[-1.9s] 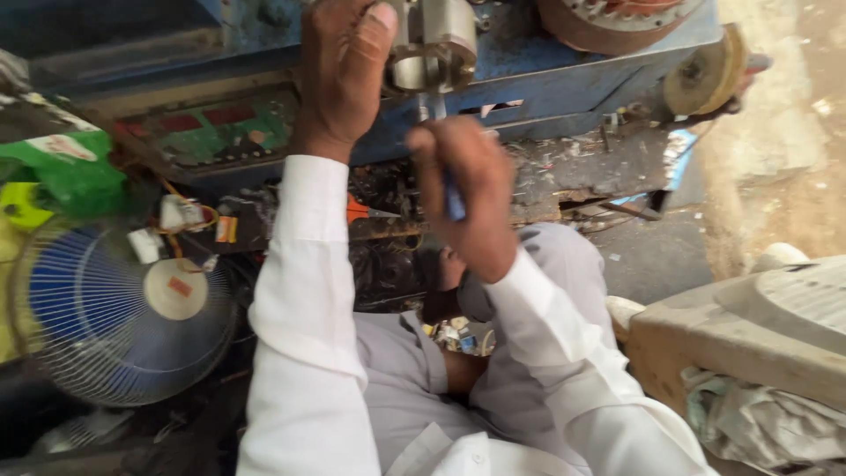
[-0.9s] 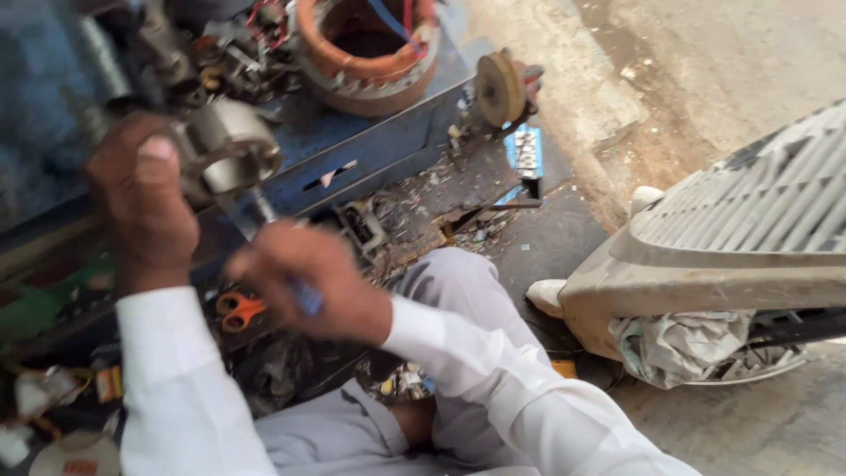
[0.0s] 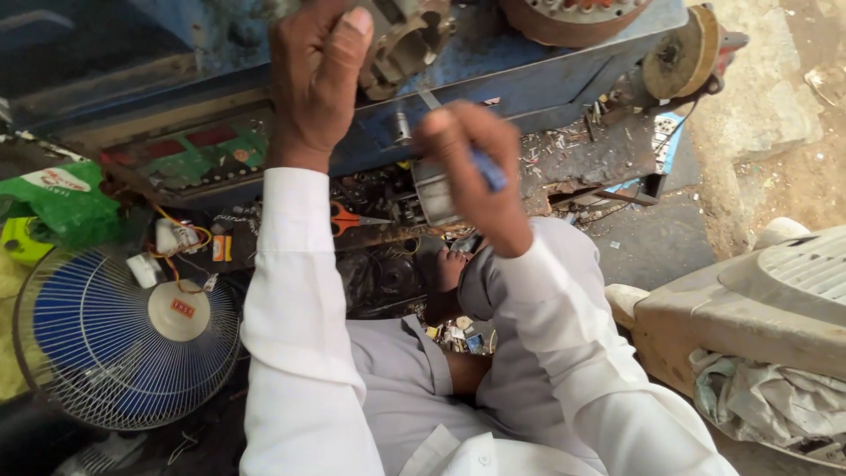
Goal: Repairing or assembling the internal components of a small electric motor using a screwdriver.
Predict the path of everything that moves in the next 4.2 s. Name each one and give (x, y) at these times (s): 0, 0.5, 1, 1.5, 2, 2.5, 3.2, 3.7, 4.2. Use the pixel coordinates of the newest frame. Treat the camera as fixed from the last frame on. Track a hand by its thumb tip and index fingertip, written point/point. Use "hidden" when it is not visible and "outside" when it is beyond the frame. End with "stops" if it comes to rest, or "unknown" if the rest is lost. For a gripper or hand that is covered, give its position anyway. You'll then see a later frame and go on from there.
blue-handled screwdriver: (460, 138) (463, 127) (406, 148) (411, 151) (436, 140) (461, 113) (418, 153) (415, 149) (474, 125)
bare metal stator core: (402, 40) (400, 38) (392, 41) (392, 35) (399, 28) (401, 22) (394, 32) (395, 30) (398, 36)
left hand: (347, 35)/(369, 41) (344, 27)/(371, 2) (342, 27)/(365, 10) (345, 28)/(370, 8) (353, 13)/(369, 2) (380, 25)/(373, 38) (380, 24)/(370, 39) (378, 22)/(372, 35) (379, 40)/(375, 42)
right hand: (441, 111)/(424, 143) (424, 122)/(420, 138) (387, 148)/(390, 158) (395, 144)/(395, 155) (409, 132)/(405, 143) (428, 122)/(416, 135) (407, 149)/(405, 164) (403, 144)/(400, 165) (463, 120)/(451, 92)

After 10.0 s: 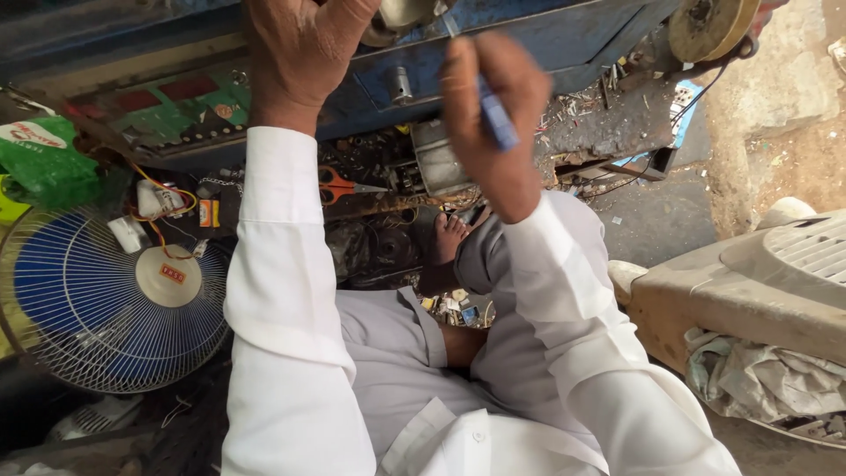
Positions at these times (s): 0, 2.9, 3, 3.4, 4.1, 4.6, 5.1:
blue-handled screwdriver: (477, 79) (454, 105) (434, 115) (466, 91) (459, 110) (461, 101) (427, 91)
right hand: (465, 41)/(465, 82) (431, 71)/(436, 110) (422, 81)/(427, 121) (440, 71)/(436, 106) (435, 87)/(443, 123) (443, 75)/(444, 109) (418, 65)/(429, 107)

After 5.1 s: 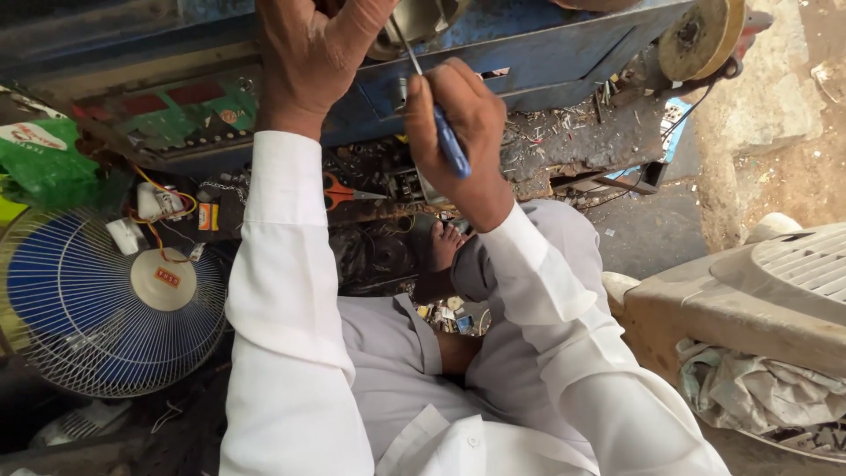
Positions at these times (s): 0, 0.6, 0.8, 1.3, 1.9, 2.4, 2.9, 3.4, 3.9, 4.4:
blue-handled screwdriver: (431, 100) (473, 96) (479, 100) (492, 91) (466, 87) (485, 95) (504, 199) (493, 195) (454, 87) (456, 110)
bare metal stator core: (418, 22) (413, 23) (411, 23) (408, 24) (408, 23) outside outside outside outside (415, 15)
left hand: (385, 0)/(355, 8) (382, 1)/(354, 7) (383, 1)/(350, 15) (370, 15)/(354, 9) outside/(351, 14) outside/(336, 2) outside outside unknown
right hand: (422, 76)/(432, 115) (462, 66)/(474, 105) (465, 73)/(462, 101) (478, 64)/(471, 99) (448, 56)/(464, 91) (473, 72)/(478, 91) (517, 189)/(487, 204) (485, 177)/(475, 191) (439, 66)/(444, 101) (439, 70)/(449, 109)

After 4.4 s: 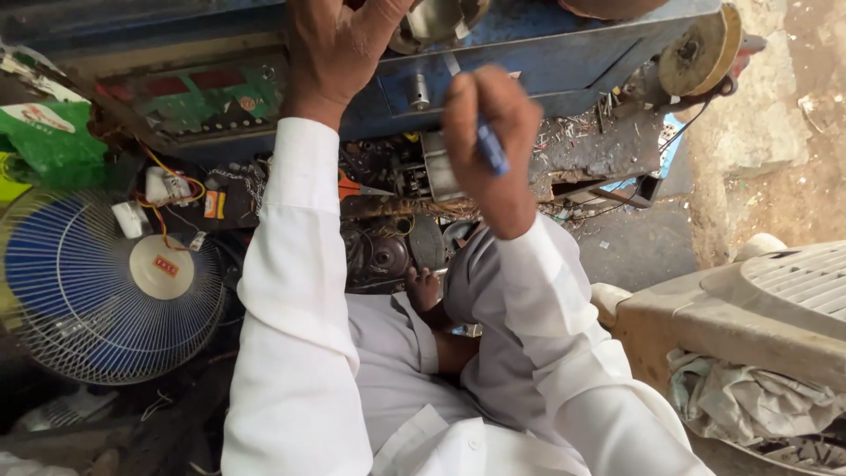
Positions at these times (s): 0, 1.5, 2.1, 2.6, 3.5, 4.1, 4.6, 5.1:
blue-handled screwdriver: (475, 112) (526, 108) (498, 115) (489, 109) (484, 107) (469, 100) stops
bare metal stator core: (439, 20) (424, 24) (442, 17) (437, 8) (419, 19) (413, 21) (431, 25) (433, 28)
left hand: outside/(390, 9) outside/(371, 4) outside/(377, 0) outside outside (376, 5)/(359, 4) (381, 54)/outside (412, 65)/outside
right hand: (462, 73)/(467, 111) (527, 91)/(503, 127) (491, 95)/(483, 126) (479, 94)/(476, 116) (473, 90)/(472, 113) (462, 90)/(463, 113) (463, 88)/(462, 106) (458, 89)/(458, 107)

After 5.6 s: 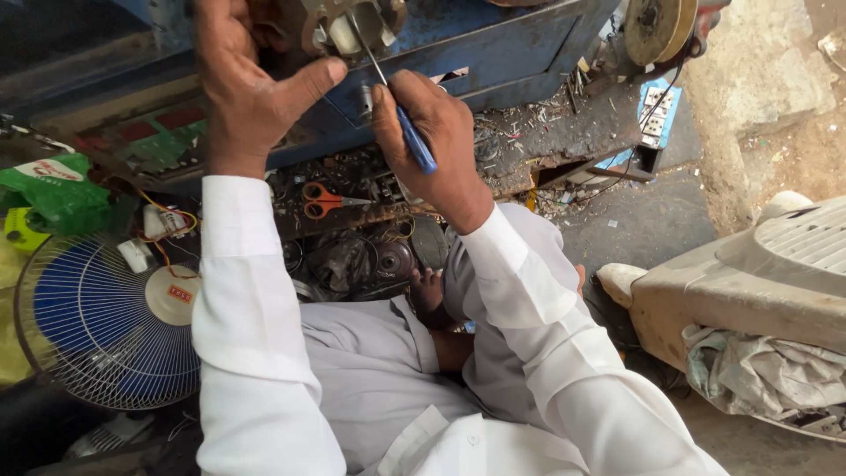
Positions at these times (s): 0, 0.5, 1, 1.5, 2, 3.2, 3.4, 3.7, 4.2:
blue-handled screwdriver: (393, 97) (367, 109) (377, 114) (382, 119) (451, 101) (443, 169) (410, 288) (413, 265) (417, 273)
bare metal stator core: (346, 24) (360, 34) (356, 29) (356, 28) (365, 35) (337, 4) stops
left hand: (341, 71)/outside (301, 38)/(307, 11) (305, 37)/(310, 15) (316, 44)/(311, 10) (306, 17)/(311, 10) outside outside (206, 62)/(232, 13) (396, 273)/(398, 264)
right hand: (379, 92)/(395, 114) (348, 98)/(371, 117) (359, 99)/(377, 121) (365, 104)/(385, 129) (435, 81)/(451, 111) (427, 175)/(438, 196) (388, 269)/(405, 272) (385, 268)/(408, 264) (383, 282)/(400, 268)

